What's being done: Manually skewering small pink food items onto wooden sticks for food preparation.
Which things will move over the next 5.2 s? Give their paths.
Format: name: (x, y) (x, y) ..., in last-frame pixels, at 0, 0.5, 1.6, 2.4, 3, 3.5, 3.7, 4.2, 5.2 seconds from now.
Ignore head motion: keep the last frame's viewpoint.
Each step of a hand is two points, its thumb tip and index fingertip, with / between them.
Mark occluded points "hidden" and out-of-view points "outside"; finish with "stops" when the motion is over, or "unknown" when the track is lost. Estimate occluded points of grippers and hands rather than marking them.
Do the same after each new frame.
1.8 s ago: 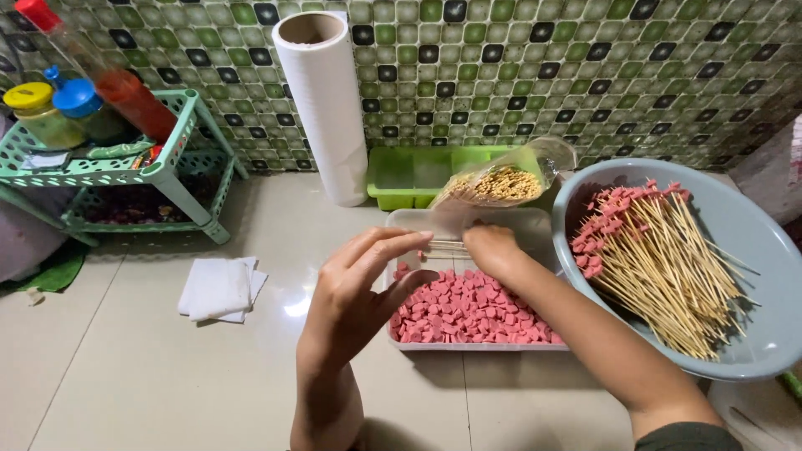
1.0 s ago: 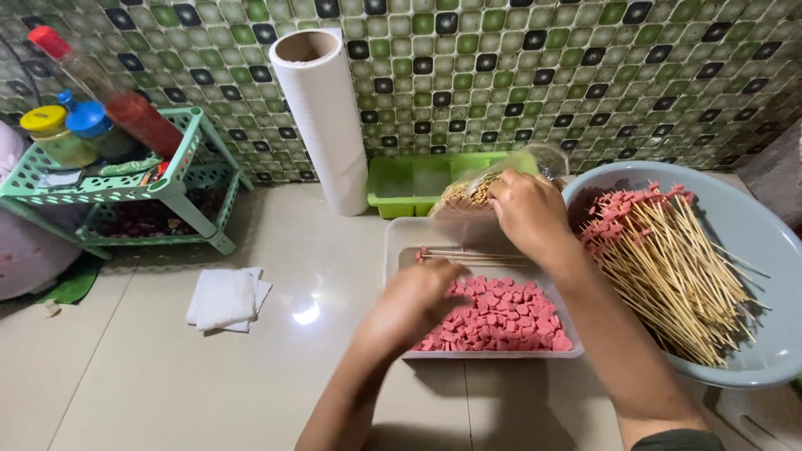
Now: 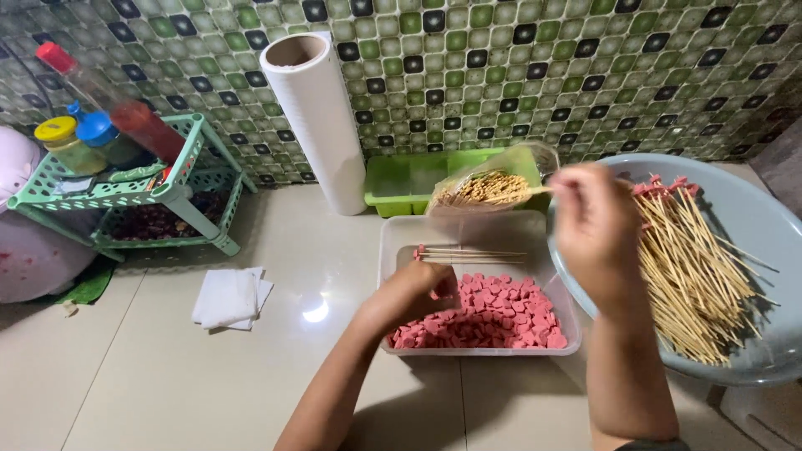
wooden skewer: (539, 190) (577, 264) (589, 286) (585, 285) (586, 295) (579, 304) (581, 299) (569, 284) (470, 250)
small pink food piece: (440, 289) (445, 253) (436, 259) (413, 260) (413, 273) (400, 273) (404, 269) (400, 270) (424, 249)
left hand: (456, 305)/(448, 295) (448, 262)/(441, 256) (447, 273)/(447, 252) (433, 279)/(425, 256) (434, 288)/(426, 265) (431, 292)/(415, 267) (435, 297)/(420, 261) (433, 283)/(424, 259) (410, 265)/(393, 215)
right hand: (559, 188)/(558, 186) (693, 282)/(704, 281) (729, 315)/(726, 309) (755, 313)/(736, 308) (762, 322)/(737, 315) (762, 337)/(740, 329) (761, 335)/(742, 317) (707, 296)/(707, 295) (509, 251)/(496, 263)

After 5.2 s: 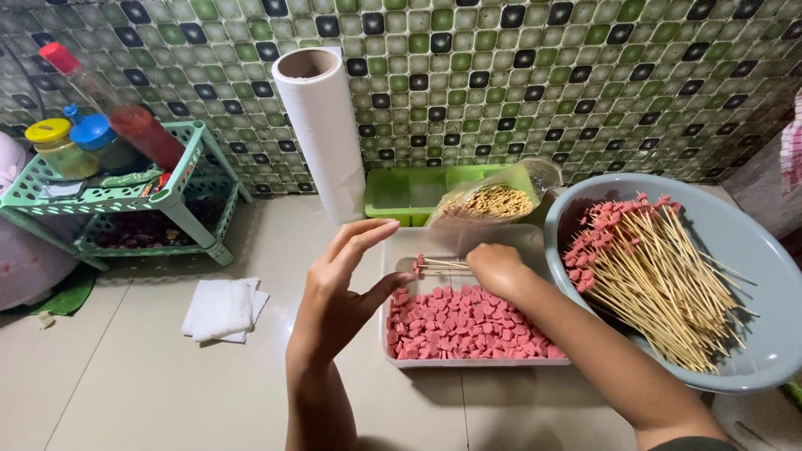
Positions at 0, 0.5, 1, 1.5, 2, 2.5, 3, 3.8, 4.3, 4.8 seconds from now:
wooden skewer: hidden hidden hidden hidden (548, 219) (566, 276) (604, 270) (633, 271) (641, 274) (640, 279)
small pink food piece: hidden hidden hidden hidden hidden hidden hidden hidden (492, 315) (467, 279)
left hand: (410, 276)/(396, 226) (412, 275)/(403, 231) (414, 280)/(408, 237) (417, 281)/(410, 238) (421, 283)/(415, 240) (460, 296)/(459, 292) (481, 311)/(487, 287) (468, 342)/(475, 342) (474, 321)/(485, 324) (467, 288)/(477, 269)
right hand: (497, 266)/(485, 277) (481, 243)/(470, 255) (493, 214)/(491, 215) (493, 206)/(485, 211) (622, 221)/(619, 220) (647, 273)/(652, 277) (581, 283)/(566, 283) (615, 281)/(604, 282) (617, 282)/(602, 284) (619, 288)/(594, 287)

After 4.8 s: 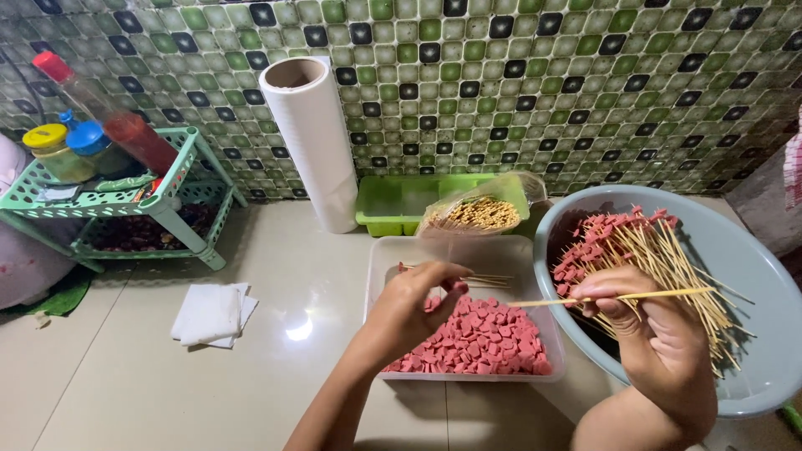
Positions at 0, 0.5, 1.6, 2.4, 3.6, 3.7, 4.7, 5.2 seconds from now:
wooden skewer: (610, 297) (504, 293) (505, 303) (514, 312) (412, 282) (412, 282) hidden hidden
small pink food piece: (460, 287) (449, 277) (459, 289) (465, 303) hidden hidden hidden hidden
left hand: (460, 295)/(470, 276) (448, 288)/(445, 267) (470, 303)/(455, 282) (469, 320)/(458, 296) (419, 309)/(410, 266) (420, 309)/(411, 268) (426, 308)/(425, 270) (428, 306)/(425, 269)
right hand: (609, 301)/(585, 299) (537, 320)/(511, 292) (535, 324)/(501, 295) (528, 325)/(508, 303) (449, 267)/(446, 276) (454, 255)/(448, 263) (474, 217)/(473, 212) (532, 205)/(531, 205)

